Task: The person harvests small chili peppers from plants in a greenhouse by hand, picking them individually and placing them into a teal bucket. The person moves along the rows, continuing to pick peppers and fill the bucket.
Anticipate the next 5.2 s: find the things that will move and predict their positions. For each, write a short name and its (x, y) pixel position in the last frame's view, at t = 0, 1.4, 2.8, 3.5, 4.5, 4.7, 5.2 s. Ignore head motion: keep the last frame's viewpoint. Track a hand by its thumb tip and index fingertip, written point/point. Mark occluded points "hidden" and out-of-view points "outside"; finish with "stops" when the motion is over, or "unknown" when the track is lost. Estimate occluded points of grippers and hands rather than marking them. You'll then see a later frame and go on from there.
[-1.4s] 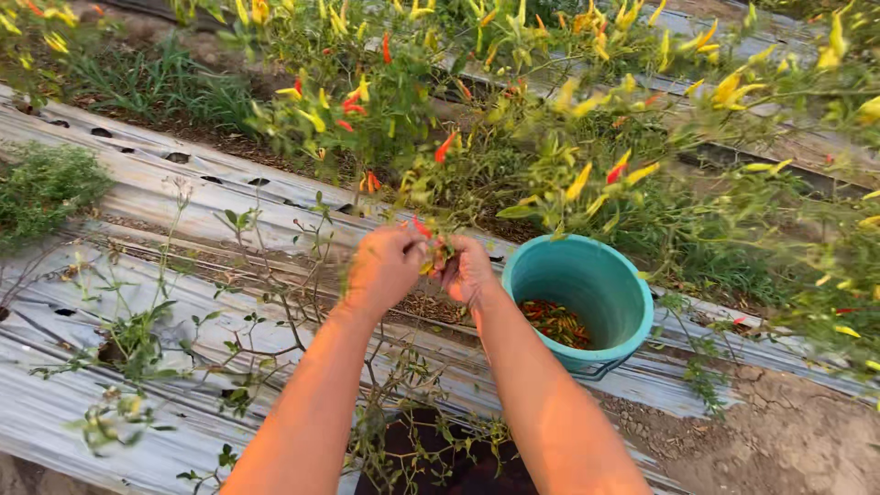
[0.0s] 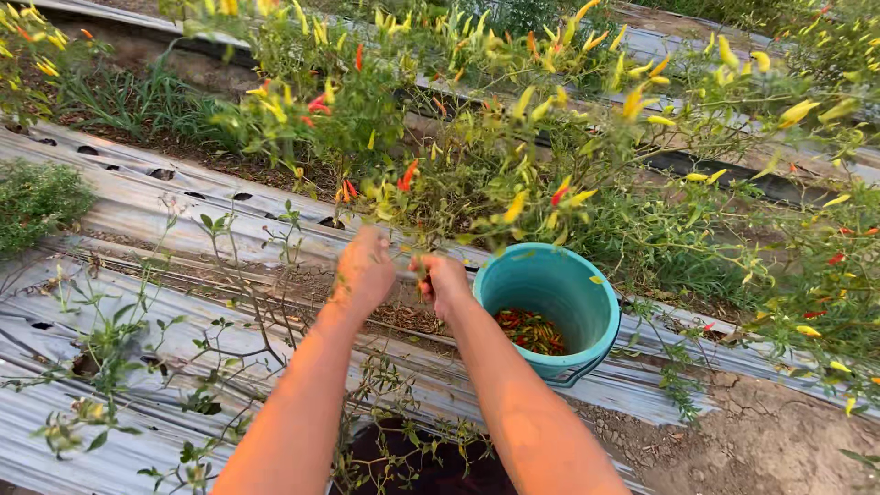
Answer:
orange-red chili pepper: (407, 176) (414, 255) hidden hidden hidden hidden hidden
left hand: (386, 243)/(380, 237) (404, 258)/(397, 261) (342, 251)/(338, 254) (378, 250)/(364, 232) (392, 259)/(384, 269) (403, 264)/(399, 284) (393, 277)/(404, 265)
right hand: (421, 258)/(414, 267) (419, 258)/(409, 253) (434, 233)/(427, 228) (430, 244)/(426, 240) (407, 264)/(386, 230) (411, 268)/(384, 240) (427, 242)/(421, 227)

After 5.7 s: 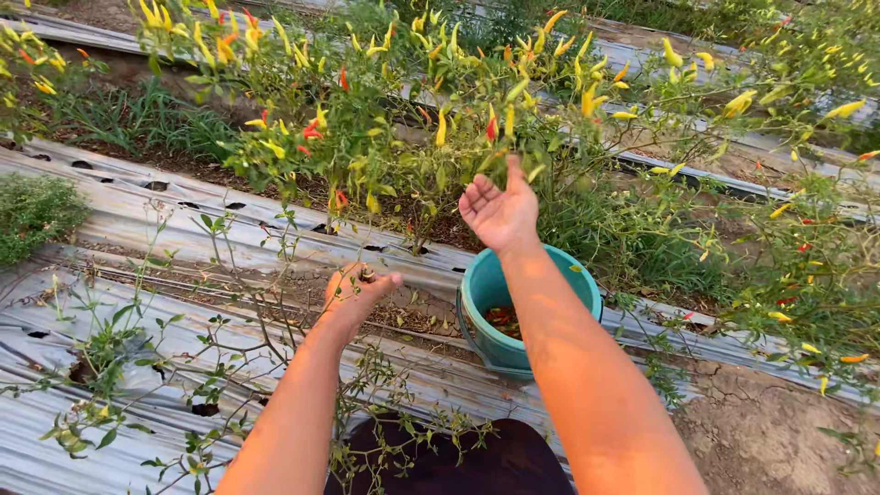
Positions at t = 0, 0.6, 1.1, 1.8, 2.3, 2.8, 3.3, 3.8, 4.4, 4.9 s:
red chili pepper: (491, 129) (430, 269) (398, 329) (400, 325) (403, 322) (406, 319) (380, 313) (388, 320) (399, 328) (489, 304)
yellow chili pepper: (440, 129) (440, 129) (440, 129) (440, 129) (440, 129) (440, 129) (440, 129) (429, 212) (417, 303) (501, 287)
left hand: (396, 279)/(376, 285) (400, 259)/(405, 275) (419, 281)/(416, 295) (427, 283)/(414, 288) (418, 271)/(410, 274) (426, 262)/(418, 286) (375, 242)/(386, 268) (399, 260)/(395, 275) (425, 280)/(421, 294) (508, 263)/(489, 271)
right hand: (514, 166)/(490, 168) (429, 253)/(430, 247) (426, 265)/(428, 257) (425, 251)/(435, 241) (432, 255)/(445, 258) (422, 253)/(434, 253) (432, 254)/(439, 253) (408, 264)/(394, 254) (463, 255)/(471, 226) (537, 310)/(540, 300)

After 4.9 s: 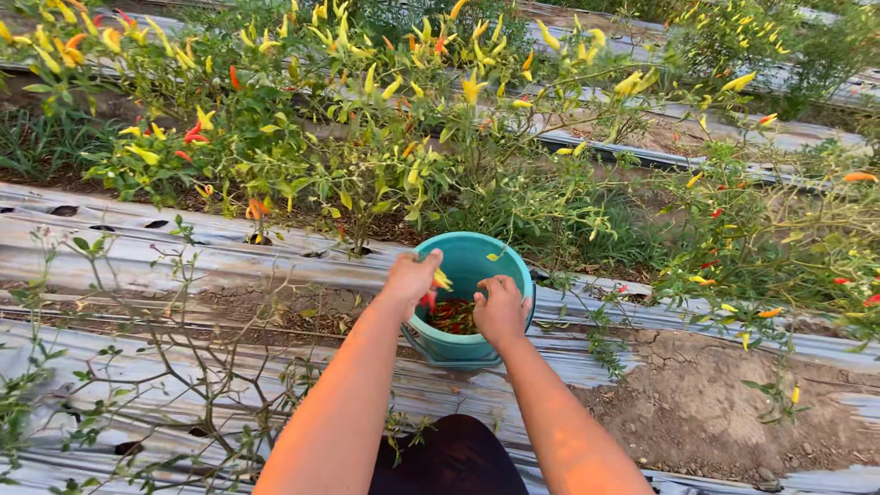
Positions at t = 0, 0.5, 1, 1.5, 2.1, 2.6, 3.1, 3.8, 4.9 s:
small bunch of red chili peppers: (194, 135) (194, 135) (194, 135) (194, 135) (194, 135) (221, 174) (229, 179) (234, 197) hidden
left hand: (441, 255)/(426, 264) (369, 274)/(350, 259) (231, 185)/(224, 189) (220, 163)/(227, 170) (176, 211)/(194, 221) (242, 245)/(251, 250) (240, 254)/(250, 253) (257, 230)/(251, 246) (245, 104)/(241, 134)
right hand: (478, 298)/(481, 288) (413, 283)/(413, 270) (274, 229)/(277, 222) (248, 191)/(244, 187) (234, 183)/(233, 185) (253, 225)/(268, 229) (257, 234)/(260, 242) (265, 239)/(256, 246) (283, 156)/(288, 155)

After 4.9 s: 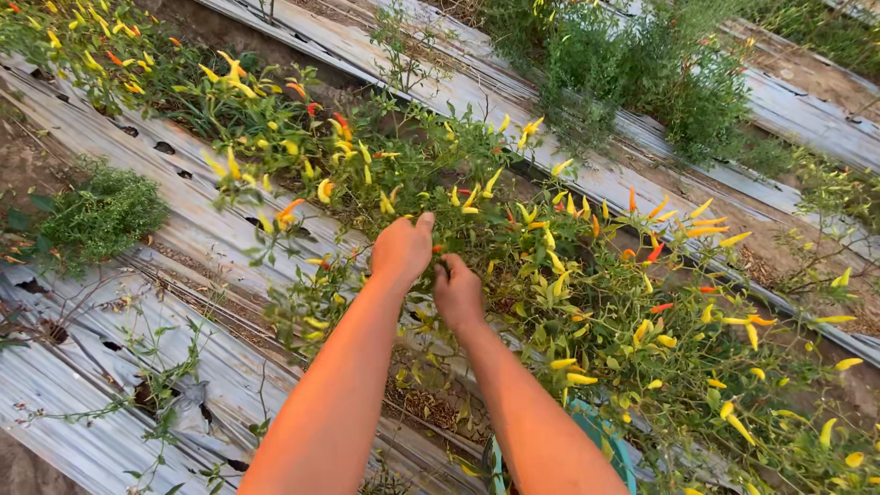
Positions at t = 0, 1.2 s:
left hand: (425, 220)/(409, 236) (407, 302)/(415, 300)
right hand: (438, 268)/(441, 261) (442, 292)/(439, 301)

